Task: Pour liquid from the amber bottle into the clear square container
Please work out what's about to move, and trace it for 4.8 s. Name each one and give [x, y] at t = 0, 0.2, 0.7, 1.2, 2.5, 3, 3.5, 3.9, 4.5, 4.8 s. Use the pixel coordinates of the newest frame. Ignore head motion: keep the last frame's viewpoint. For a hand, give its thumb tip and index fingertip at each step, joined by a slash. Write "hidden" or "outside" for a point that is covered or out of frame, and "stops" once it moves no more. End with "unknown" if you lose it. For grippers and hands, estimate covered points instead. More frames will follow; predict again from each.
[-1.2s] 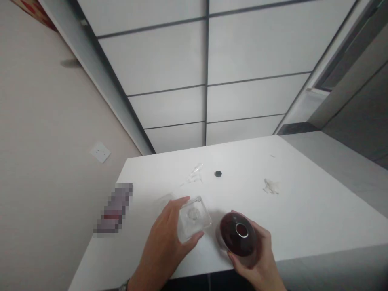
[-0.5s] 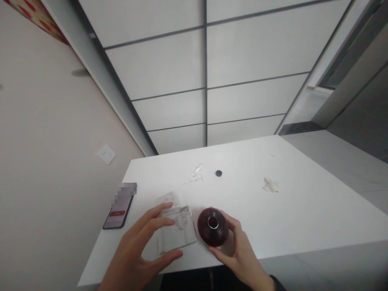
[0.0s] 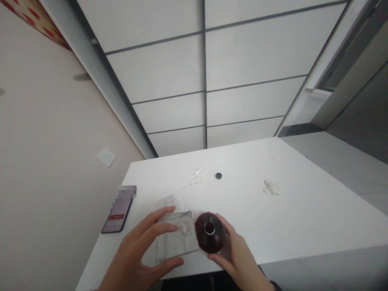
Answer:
left hand: [178, 250]/[174, 230] [180, 253]/[177, 230] [182, 252]/[183, 228] [186, 249]/[191, 228] [188, 257]/[185, 225] [190, 255]/[186, 227] [190, 254]/[186, 229] [190, 253]/[187, 230] [187, 254]/[186, 230] [183, 256]/[185, 228]

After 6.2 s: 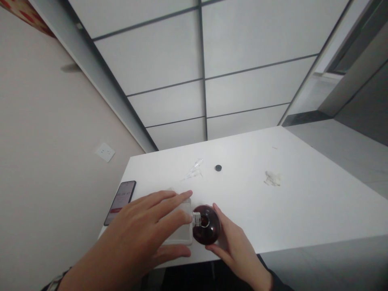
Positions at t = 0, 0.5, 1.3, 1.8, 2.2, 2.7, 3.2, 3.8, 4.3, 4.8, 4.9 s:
clear square container: [176, 224] [177, 223] [178, 222] [179, 222] [180, 222] [183, 221] [186, 221] [187, 222] [188, 222] stops
left hand: [182, 249]/[185, 224] [188, 246]/[187, 226] [188, 244]/[187, 225] [190, 247]/[188, 225] [193, 246]/[192, 224] [197, 244]/[196, 225] [197, 239]/[200, 221] [197, 236]/[201, 224] stops

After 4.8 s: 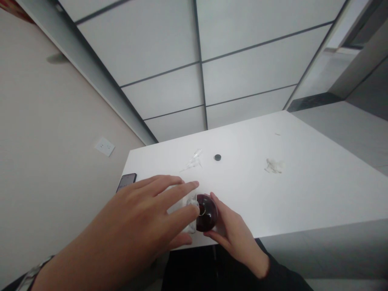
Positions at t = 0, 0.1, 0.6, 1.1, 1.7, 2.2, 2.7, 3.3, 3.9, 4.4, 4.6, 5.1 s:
amber bottle: [206, 213] [206, 213] [208, 213] [209, 213] [211, 212] [214, 220] [210, 217] [206, 213] [206, 215] [210, 217] [213, 220] [218, 211]
clear square container: [183, 210] [184, 210] [188, 210] [196, 209] [202, 205] [207, 203] [214, 202] [191, 209] [170, 185] [186, 181] [188, 184] [185, 187]
left hand: [190, 223]/[195, 214] [190, 223]/[196, 214] [191, 218]/[200, 214] [195, 214]/[209, 214] [198, 212]/[209, 219] [199, 207]/[206, 219] [215, 216]/[215, 226] [189, 225]/[208, 207] [165, 199]/[158, 163] [188, 194]/[183, 169] [187, 197]/[184, 173] [179, 197]/[181, 177]
right hand: [204, 230]/[208, 193] [204, 230]/[208, 193] [204, 230]/[209, 193] [203, 231]/[208, 193] [202, 233]/[209, 193] [202, 231]/[209, 193] [202, 230]/[207, 194] [203, 231]/[206, 194] [208, 230]/[210, 198] [209, 232]/[209, 200] [210, 233]/[211, 201] [215, 219]/[216, 197]

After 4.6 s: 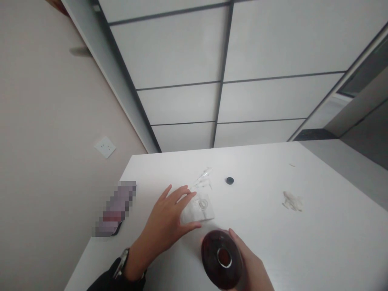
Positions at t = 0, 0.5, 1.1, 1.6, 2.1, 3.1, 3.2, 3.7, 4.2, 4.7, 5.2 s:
amber bottle: [222, 259] [233, 250] [230, 207] [229, 204] [229, 203] [225, 202] [226, 203] [239, 213] [246, 255] [242, 259] [245, 260]
clear square container: hidden hidden hidden hidden [181, 211] [177, 210] [178, 210] [176, 241] [206, 258] [208, 255] [208, 255]
left hand: [196, 225]/[196, 194] [185, 223]/[191, 198] [186, 220]/[192, 195] [192, 222]/[194, 194] [198, 217]/[194, 192] [189, 224]/[177, 188] [188, 220]/[178, 188] [173, 252]/[170, 221] [203, 280]/[196, 236] [207, 279]/[197, 233] [209, 278]/[198, 231]
right hand: [218, 276]/[222, 233] [228, 261]/[231, 230] [227, 220]/[231, 193] [221, 225]/[221, 188] [220, 221]/[221, 182] [220, 216]/[223, 183] [219, 217]/[224, 184] [230, 226]/[238, 195] [253, 264]/[243, 228] [257, 265]/[237, 237] [255, 266]/[233, 236]

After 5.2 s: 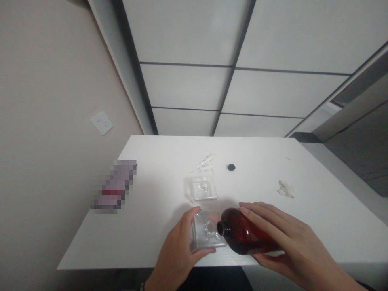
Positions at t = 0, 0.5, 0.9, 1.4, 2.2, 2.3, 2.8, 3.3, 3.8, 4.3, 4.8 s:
amber bottle: [249, 231] [250, 229] [250, 228] [253, 228] [257, 227] [257, 227] [259, 227] [261, 227] [262, 226] stops
right hand: [255, 237]/[240, 210] [258, 232]/[238, 209] [259, 230]/[238, 210] [259, 231]/[240, 209] [263, 232]/[243, 207] [265, 231]/[243, 206] [267, 231]/[244, 208] [270, 233]/[247, 206] [274, 233]/[250, 203] [274, 232]/[252, 210] [275, 229]/[251, 208]

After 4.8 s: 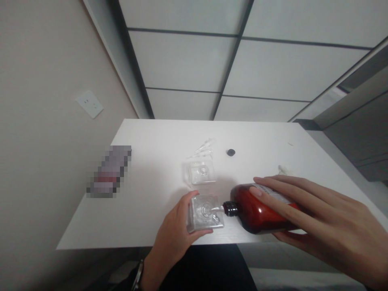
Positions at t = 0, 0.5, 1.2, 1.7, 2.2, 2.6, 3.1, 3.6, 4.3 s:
amber bottle: [266, 208] [268, 206] [272, 207] [275, 208] [276, 206] [274, 207] [267, 207] [263, 201] [261, 197]
clear square container: [206, 213] [207, 212] [206, 212] [206, 212] [207, 212] [207, 212] [207, 212] [198, 208] [171, 181]
left hand: [205, 230]/[196, 194] [206, 230]/[197, 193] [205, 230]/[196, 194] [206, 230]/[197, 194] [206, 230]/[196, 194] [207, 230]/[197, 194] [207, 230]/[197, 194] [196, 221]/[189, 192] [173, 181]/[169, 168]
right hand: [277, 211]/[253, 191] [280, 210]/[253, 188] [287, 209]/[268, 190] [292, 212]/[268, 192] [299, 212]/[271, 194] [295, 211]/[267, 195] [280, 211]/[258, 187] [252, 215]/[271, 183] [252, 206]/[267, 180]

